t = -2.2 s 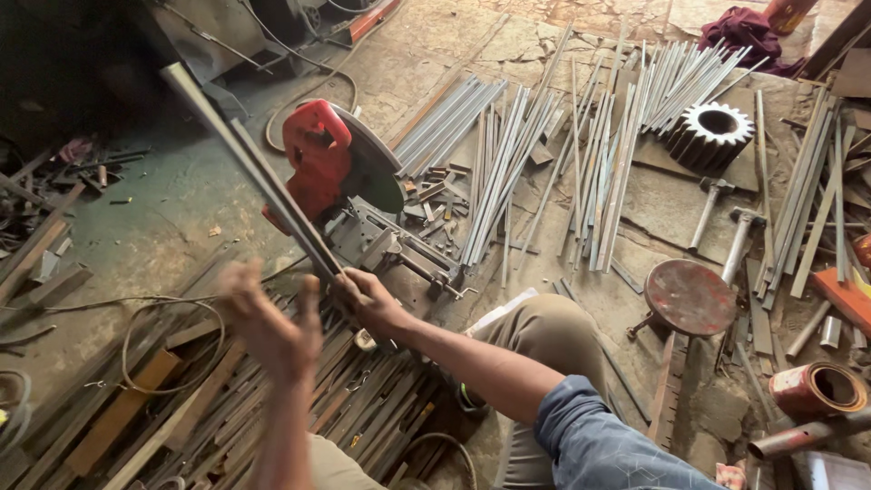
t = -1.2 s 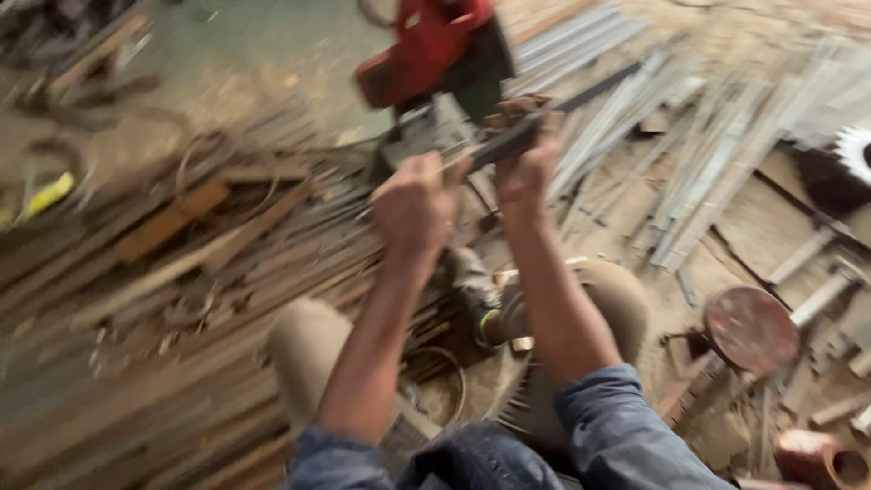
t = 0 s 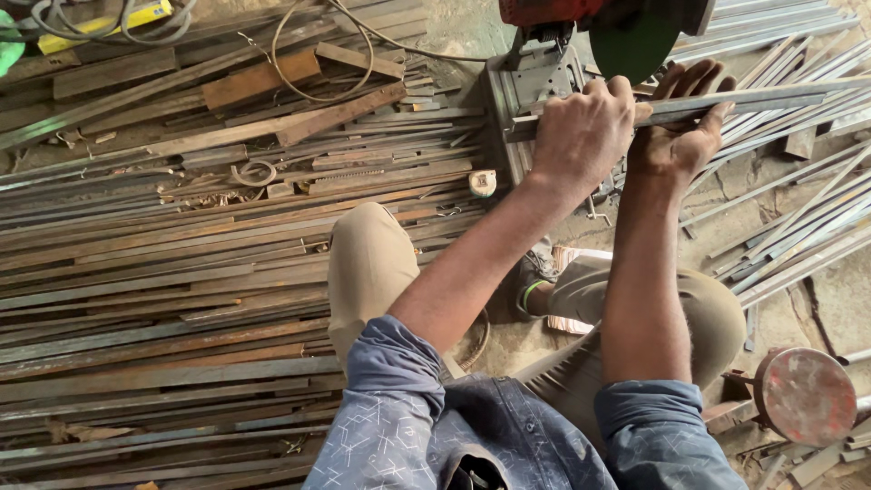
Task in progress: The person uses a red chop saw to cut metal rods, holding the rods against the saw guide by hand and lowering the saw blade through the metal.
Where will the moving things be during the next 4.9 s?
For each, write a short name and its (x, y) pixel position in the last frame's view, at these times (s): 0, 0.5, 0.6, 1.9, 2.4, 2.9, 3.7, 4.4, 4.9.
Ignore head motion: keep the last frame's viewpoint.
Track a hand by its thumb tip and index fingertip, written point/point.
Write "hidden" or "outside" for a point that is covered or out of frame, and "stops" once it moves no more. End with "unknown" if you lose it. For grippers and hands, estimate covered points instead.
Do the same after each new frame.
bundle of short dark metal rods: (680, 109) (675, 103) (683, 99) (547, 126) (502, 124) (528, 113) (508, 117) hidden hidden
red chop saw: (578, 16) (578, 16) (578, 16) (578, 16) (578, 16) (584, 31) (593, 56) stops
left hand: (632, 100)/(605, 112) (598, 99)/(589, 110) (612, 102)/(589, 118) (468, 130)/(466, 130) (480, 129)/(465, 126) (483, 123)/(466, 124) (482, 124)/(468, 126) (469, 128)/(469, 127) (472, 126)/(470, 128)
right hand: (732, 102)/(735, 73) (728, 100)/(730, 71) (732, 100)/(729, 73) (525, 126)/(521, 125) (559, 33)/(560, 22) unknown

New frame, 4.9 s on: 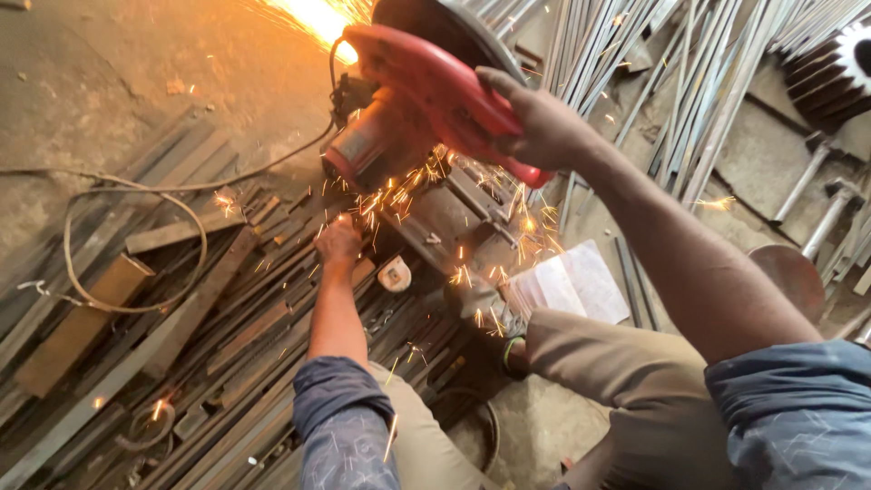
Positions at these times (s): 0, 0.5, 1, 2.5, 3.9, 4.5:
white paper notebook: (569, 289) (569, 289) (569, 289) (569, 289) (550, 286) (558, 285)
left hand: (349, 222)/(348, 222) (356, 228)/(349, 230) (353, 226)/(349, 226) (378, 237)/(350, 238) (450, 285)/(435, 251) (447, 294)/(429, 265)

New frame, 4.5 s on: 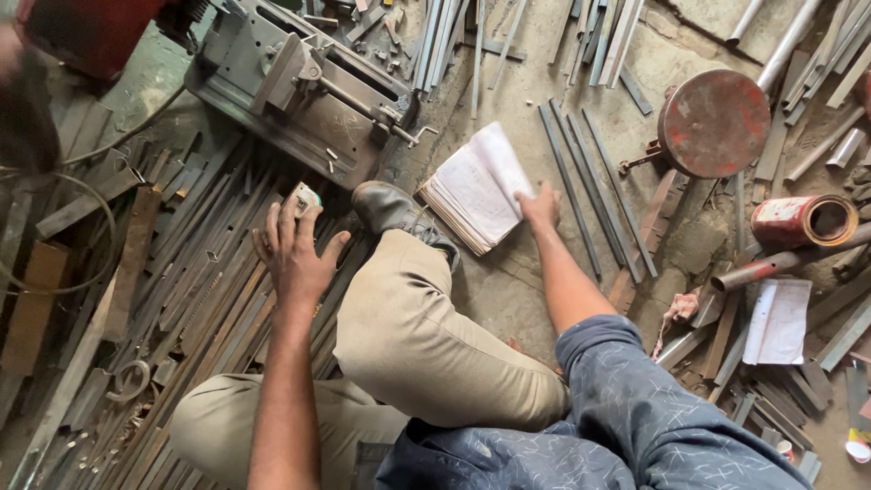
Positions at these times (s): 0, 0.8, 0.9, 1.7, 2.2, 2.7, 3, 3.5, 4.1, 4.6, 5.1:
small flat brown block: hidden (514, 173) (514, 173) (516, 178) (497, 189) (489, 193) (549, 173) hidden hidden hidden hidden
left hand: (347, 239)/(318, 211) (340, 247)/(309, 225) (340, 246)/(309, 224) (335, 252)/(304, 235) (339, 245)/(312, 227) (344, 259)/(317, 244) (340, 236)/(312, 221) (339, 313)/(307, 289) (326, 430)/(325, 432) (302, 446)/(303, 470) (302, 448)/(314, 486)
right hand: (521, 190)/(539, 179) (499, 213)/(515, 189) (496, 215)/(512, 190) (525, 192)/(530, 179) (509, 194)/(514, 169) (490, 192)/(510, 167) (549, 172)/(560, 152) (474, 164)/(469, 138) (404, 170)/(380, 167) (346, 243)/(330, 234) (226, 424)/(220, 414)

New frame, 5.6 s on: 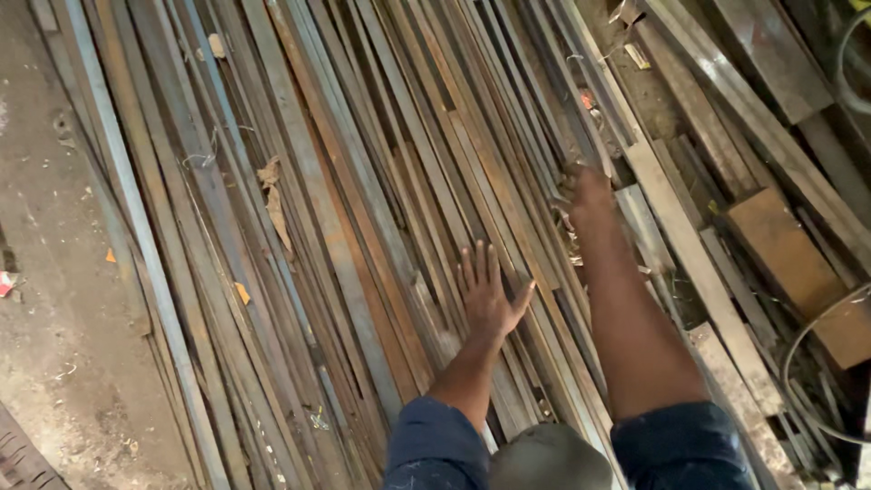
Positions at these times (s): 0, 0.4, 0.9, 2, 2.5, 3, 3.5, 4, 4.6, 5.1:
long grey square metal rod: hidden (583, 138) (578, 139) hidden outside outside outside outside outside outside
long grey square metal rod: hidden (587, 132) (578, 137) hidden outside outside outside outside (625, 476) (625, 476)
left hand: (532, 284)/(488, 244) (533, 285)/(488, 247) (535, 297)/(490, 257) (688, 367)/(678, 310) unknown
right hand: (568, 165)/(568, 167) (566, 158)/(573, 157) (567, 164)/(570, 171) (499, 267)/(507, 265) (590, 447)/(588, 448) outside outside outside outside outside

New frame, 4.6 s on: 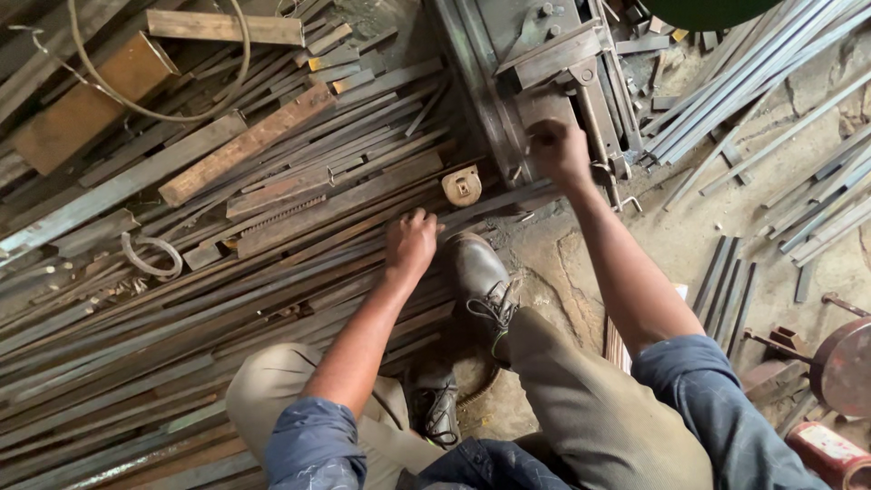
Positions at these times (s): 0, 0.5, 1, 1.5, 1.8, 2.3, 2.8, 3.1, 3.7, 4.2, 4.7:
long grey square metal rod: (408, 230) (355, 217) (371, 215) (166, 401) (164, 382) (381, 173) (490, 162) (490, 162) (448, 162) (489, 171) (489, 171)
white and green tape measure: (461, 186) (461, 186) (461, 186) (461, 186) (461, 186) (461, 186) (461, 186) (461, 186) (467, 190) (487, 166) (491, 183)
left hand: (439, 225)/(429, 224) (435, 183)/(418, 184) (449, 187)/(431, 199) (302, 225)/(283, 239) (293, 224)/(278, 231) (419, 145)/(391, 161) (340, 172)/(320, 172) (289, 196)/(263, 203) (428, 138)/(399, 134) (481, 194)/(496, 152) (510, 204)/(503, 149)
right hand: (535, 137)/(529, 135) (527, 164)/(527, 178) (505, 164)/(487, 168) unknown

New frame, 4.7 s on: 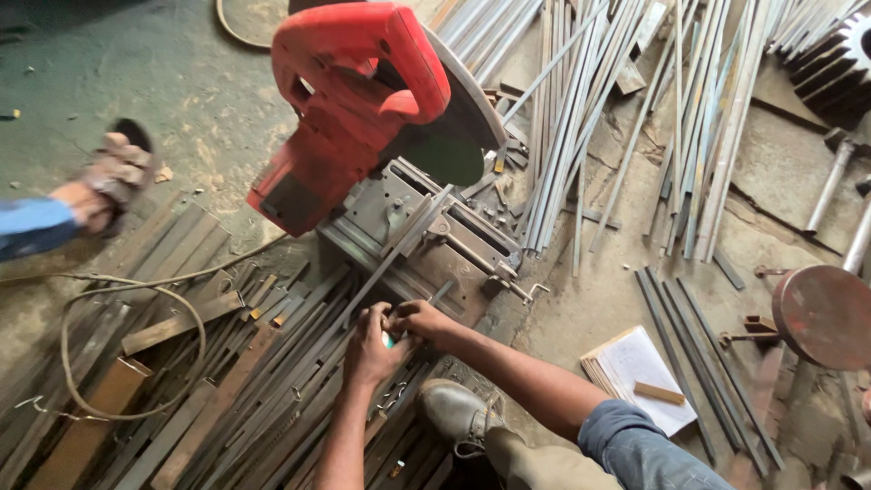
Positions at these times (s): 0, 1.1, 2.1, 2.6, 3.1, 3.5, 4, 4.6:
white and green tape measure: (386, 331) (367, 334) (359, 352) (331, 383) (348, 378) (348, 379) (348, 378) (328, 392)
left hand: (415, 336)/(385, 303) (388, 323)/(375, 318) (374, 338)/(367, 340) (349, 372)/(343, 372) (360, 367)/(355, 367) (360, 368)/(356, 369) (361, 367)/(357, 369) (342, 381)/(336, 383)
right hand: (389, 324)/(389, 323) (414, 279)/(403, 283) (460, 222)/(456, 219) (475, 192)/(470, 191) (450, 210)/(452, 197) (447, 213)/(451, 197) (448, 214)/(455, 194) (454, 214)/(460, 198)

